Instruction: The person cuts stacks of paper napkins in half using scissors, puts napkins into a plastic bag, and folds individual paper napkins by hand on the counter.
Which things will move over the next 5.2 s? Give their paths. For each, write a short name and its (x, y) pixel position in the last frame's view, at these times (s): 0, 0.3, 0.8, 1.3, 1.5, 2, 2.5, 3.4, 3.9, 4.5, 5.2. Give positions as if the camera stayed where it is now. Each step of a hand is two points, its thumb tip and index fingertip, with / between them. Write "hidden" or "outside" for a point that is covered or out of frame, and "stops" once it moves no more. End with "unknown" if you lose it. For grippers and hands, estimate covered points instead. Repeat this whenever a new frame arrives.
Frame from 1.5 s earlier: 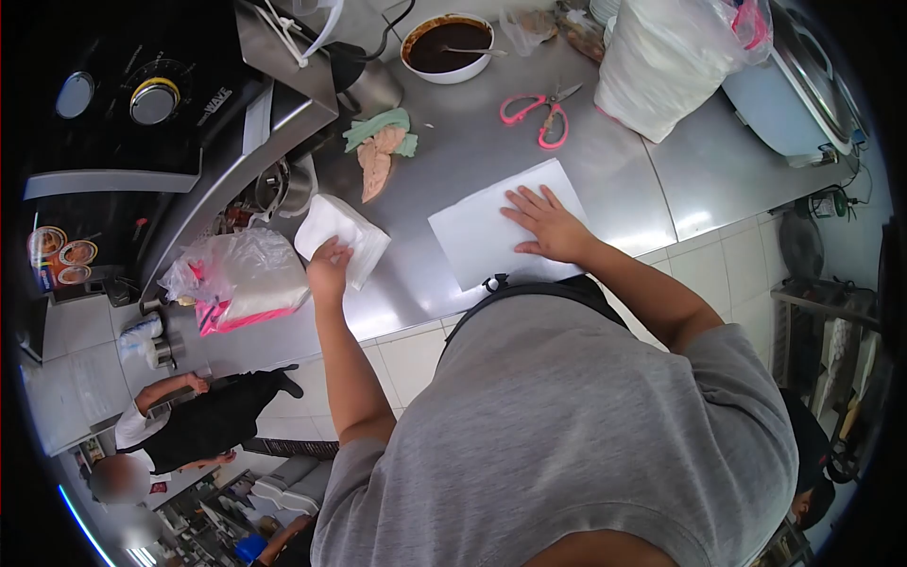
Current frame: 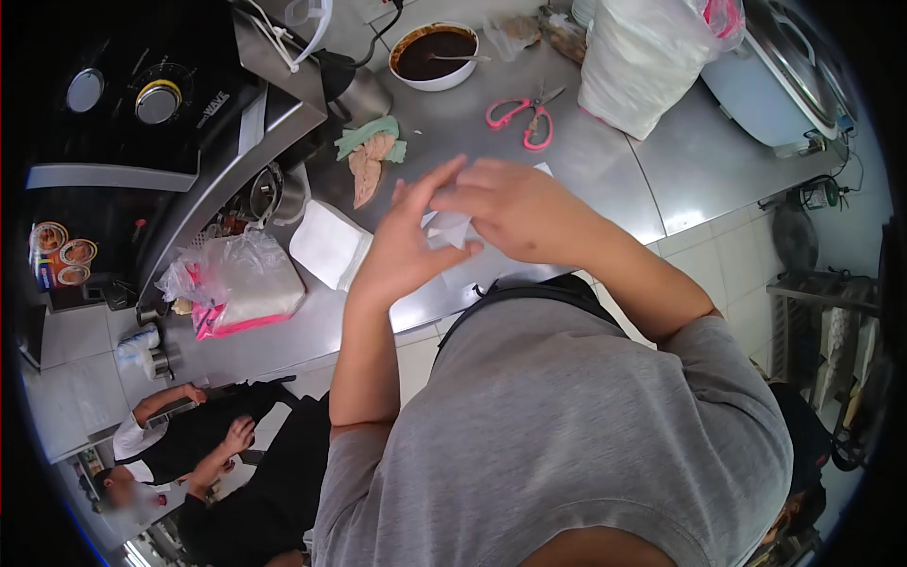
white paper napkin: (449, 230) (527, 212) (505, 225) (504, 222) (503, 222) (502, 213) (513, 203) stops
white paper napkin: (327, 244) (327, 244) (327, 244) (327, 244) (327, 244) (327, 244) (327, 244) (327, 244) (333, 238) (335, 239) (408, 235)
left hand: (472, 244)/(458, 174) (438, 229)/(438, 223) (435, 236)/(434, 239) (440, 251)/(439, 254) (440, 250)/(438, 254) (441, 250)/(441, 257) (481, 254)/(484, 237) (464, 268)/(455, 240) (342, 242)/(336, 238) (333, 242)/(334, 242) (369, 205)/(384, 194)
right hand: (486, 212)/(444, 206) (565, 152)/(547, 120) (554, 190)/(556, 164) (550, 188)/(552, 161) (550, 189)/(552, 161) (551, 187)/(552, 158) (524, 225)/(514, 207) (488, 257)/(478, 219) unknown

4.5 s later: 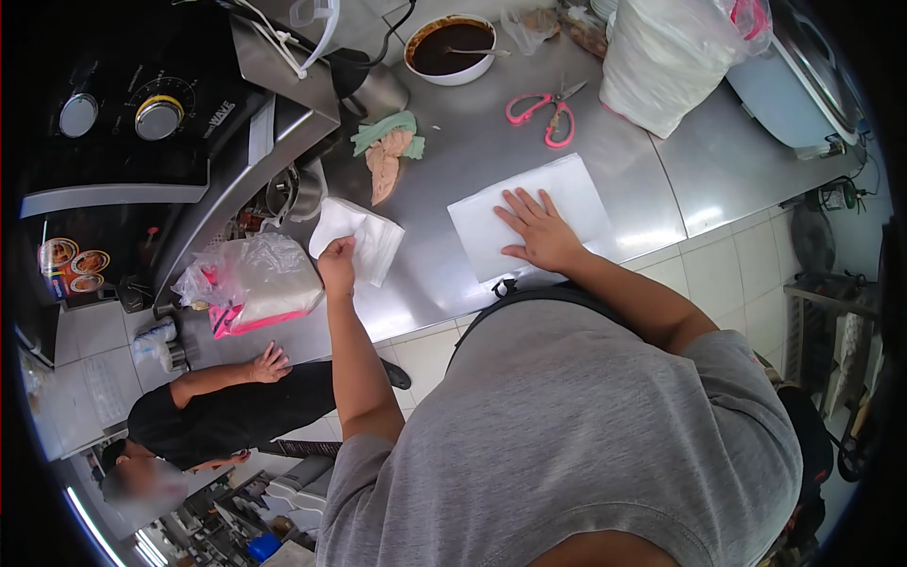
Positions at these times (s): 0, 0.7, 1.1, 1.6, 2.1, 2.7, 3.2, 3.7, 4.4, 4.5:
white paper napkin: (353, 237) (427, 237) (485, 227) (553, 198) (531, 210) (529, 218) (526, 218) (517, 219) (526, 219) (525, 220)
left hand: (351, 240)/(352, 240) (387, 207)/(402, 195) (413, 203)/(393, 182) (489, 229)/(486, 218) (462, 209)/(470, 211) (471, 237)/(462, 232) (461, 232)/(461, 242) (460, 233)/(457, 240) (462, 211)/(457, 206) (459, 209)/(454, 205)

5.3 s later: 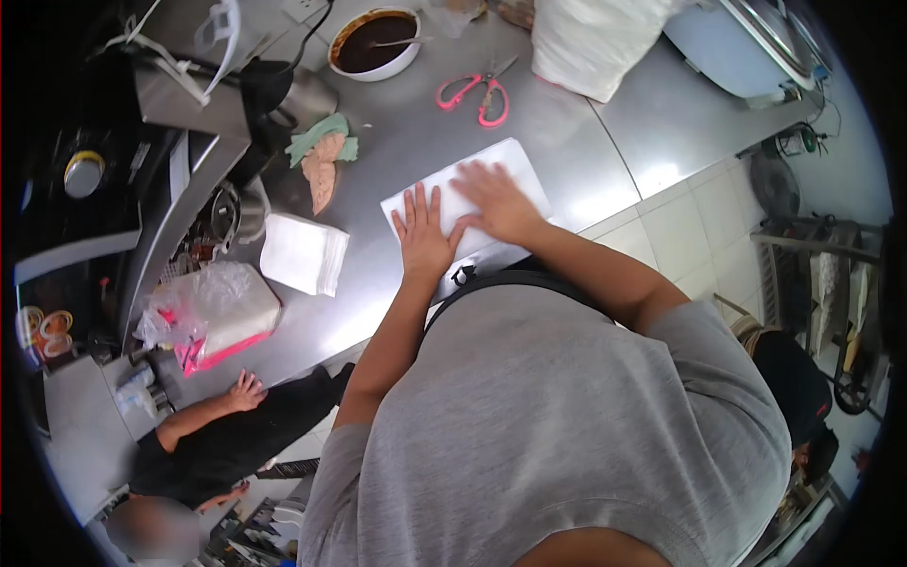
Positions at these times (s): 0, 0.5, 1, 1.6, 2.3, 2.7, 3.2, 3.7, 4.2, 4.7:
white paper napkin: (298, 252) (296, 249) (353, 262) (402, 223) (451, 202) (458, 248) (500, 205) (469, 185) (468, 207) (464, 206)
left hand: (460, 224)/(436, 187) (312, 260)/(307, 260) (288, 227)/(304, 216) (329, 228)/(347, 214) (422, 238)/(434, 214) (443, 212)/(462, 198) (441, 225)/(468, 198) (436, 229)/(462, 191) (420, 240)/(416, 236) (415, 233)/(414, 243)
right hand: (464, 219)/(457, 180) (471, 206)/(464, 164) (427, 239)/(403, 148) (454, 195)/(433, 169) (470, 191)/(448, 171) (482, 277)/(437, 249) (513, 183)/(487, 164) (499, 161)/(463, 133) (526, 181)/(526, 162) (527, 174)/(530, 150)

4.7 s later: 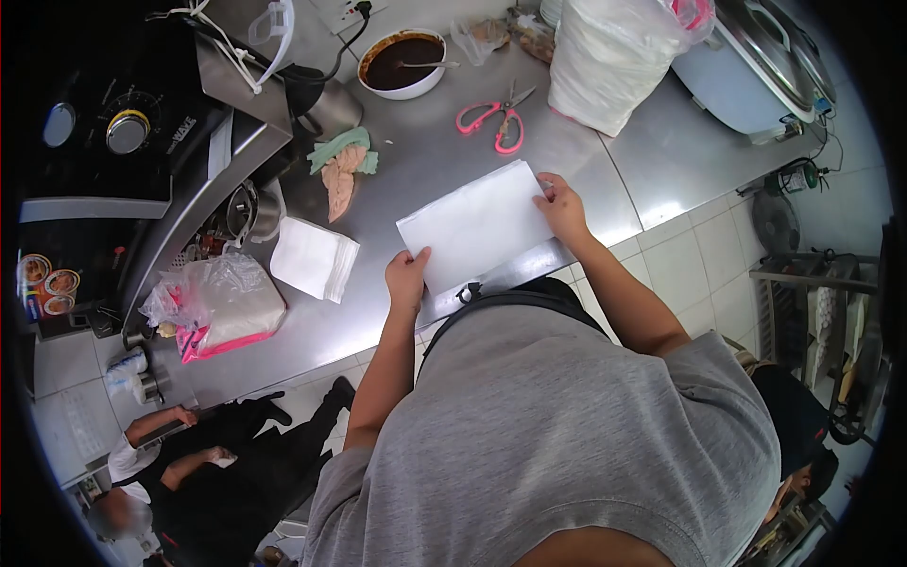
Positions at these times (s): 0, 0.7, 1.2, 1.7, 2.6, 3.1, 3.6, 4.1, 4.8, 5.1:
white paper napkin: (308, 257) (308, 257) (310, 250) (308, 254) (430, 214) (436, 232) (433, 233) (433, 226) (473, 214) (477, 227)
left hand: (426, 249)/(424, 259) (432, 250)/(421, 265) (326, 268)/(317, 262) (300, 260)/(302, 260) (391, 211)/(406, 208) (412, 233)/(420, 225) (406, 232)/(411, 227) (402, 231)/(412, 226) (433, 262)/(429, 254) (435, 259)/(433, 258)
right hand: (537, 201)/(541, 178) (468, 237)/(456, 208) (464, 243)/(456, 209) (470, 237)/(463, 202) (458, 190)/(452, 193) (468, 285)/(445, 205) (482, 271)/(470, 247) (471, 246)/(470, 243) (555, 205)/(548, 213) (554, 214)/(555, 210)

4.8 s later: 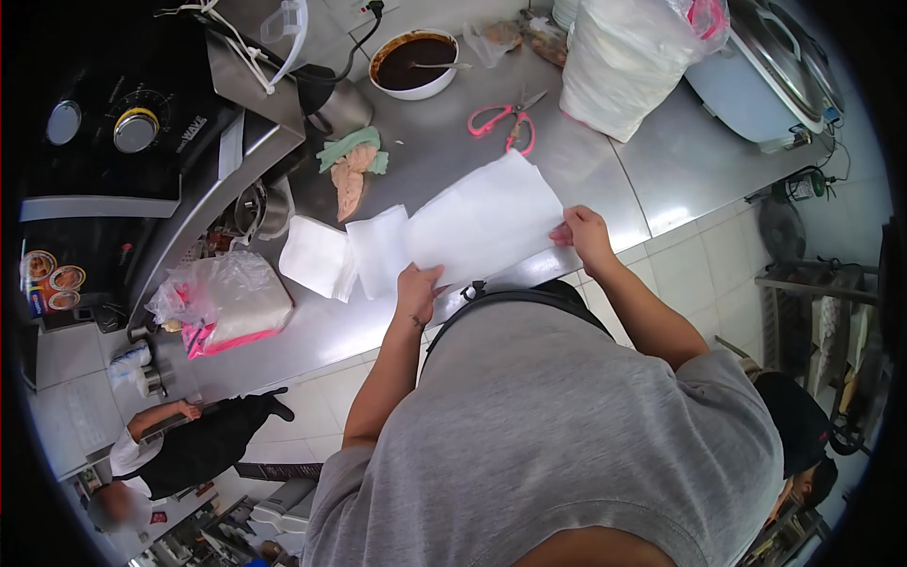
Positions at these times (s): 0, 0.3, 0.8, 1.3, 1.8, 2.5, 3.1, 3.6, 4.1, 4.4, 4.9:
white paper napkin: (485, 218) (488, 231) (485, 232) (518, 205) (518, 205) (518, 205) (518, 205) hidden hidden hidden hidden
white paper napkin: (380, 249) (380, 249) (380, 249) (381, 247) (425, 199) (444, 219) (443, 212) (488, 211) (488, 229) (488, 228) (482, 217)
left hand: (442, 264)/(438, 256) (444, 261)/(442, 260) (438, 254)/(435, 264) (405, 270)/(399, 263) (414, 231)/(408, 217) (422, 228)/(438, 227) (451, 213)/(454, 212) (446, 248)/(435, 243) (440, 268)/(434, 277) (441, 267)/(435, 274) outside/(769, 549)
right hand: (565, 210)/(558, 218) (564, 220)/(565, 215) (565, 231)/(564, 215) (482, 245)/(478, 207) (448, 244)/(445, 219) (451, 248)/(456, 214) (472, 215)/(467, 217) (562, 215)/(562, 220) (565, 236)/(568, 235) (563, 235)/(569, 234) (461, 256)/(460, 249)

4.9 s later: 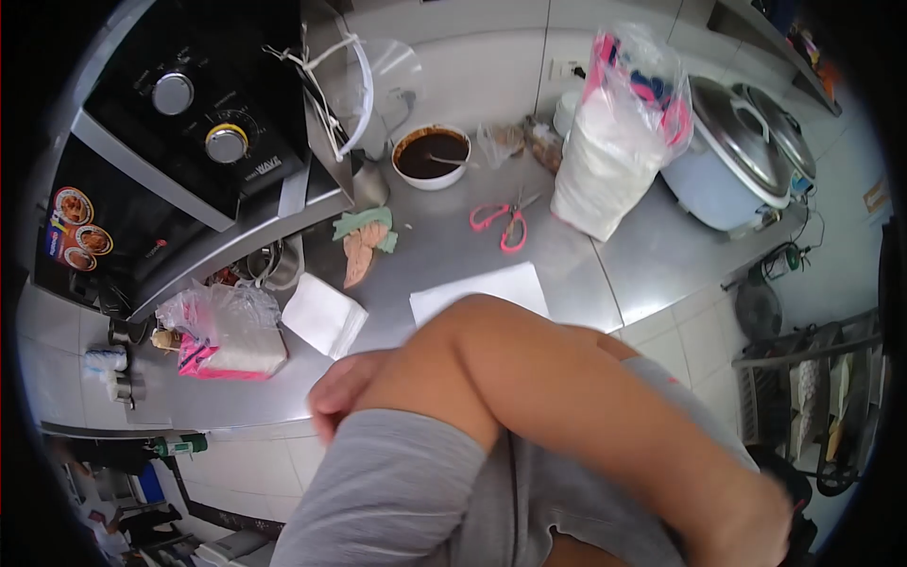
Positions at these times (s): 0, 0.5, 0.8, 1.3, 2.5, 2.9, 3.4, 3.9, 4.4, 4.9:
white paper napkin: (320, 315) (320, 315) (320, 315) (319, 312) (372, 342) (401, 320) (452, 314) (453, 320) (450, 317) (446, 318)
left hand: outside/(753, 550) (775, 550)/(766, 524) (691, 382)/(705, 353) (334, 333)/(330, 325) (322, 323)/(339, 310) (424, 347)/(422, 319) (406, 341)/(408, 337) (406, 329)/(408, 335) (403, 329)/(393, 332) (417, 326)/(402, 293)
right hand: (455, 329)/(454, 323) (462, 332)/(459, 333) (482, 325)/(478, 307) (439, 357)/(428, 323) (408, 357)/(397, 311) (414, 328)/(413, 287) (505, 298)/(510, 271) (506, 311)/(519, 283) (507, 308)/(519, 280) (447, 316)/(455, 281)

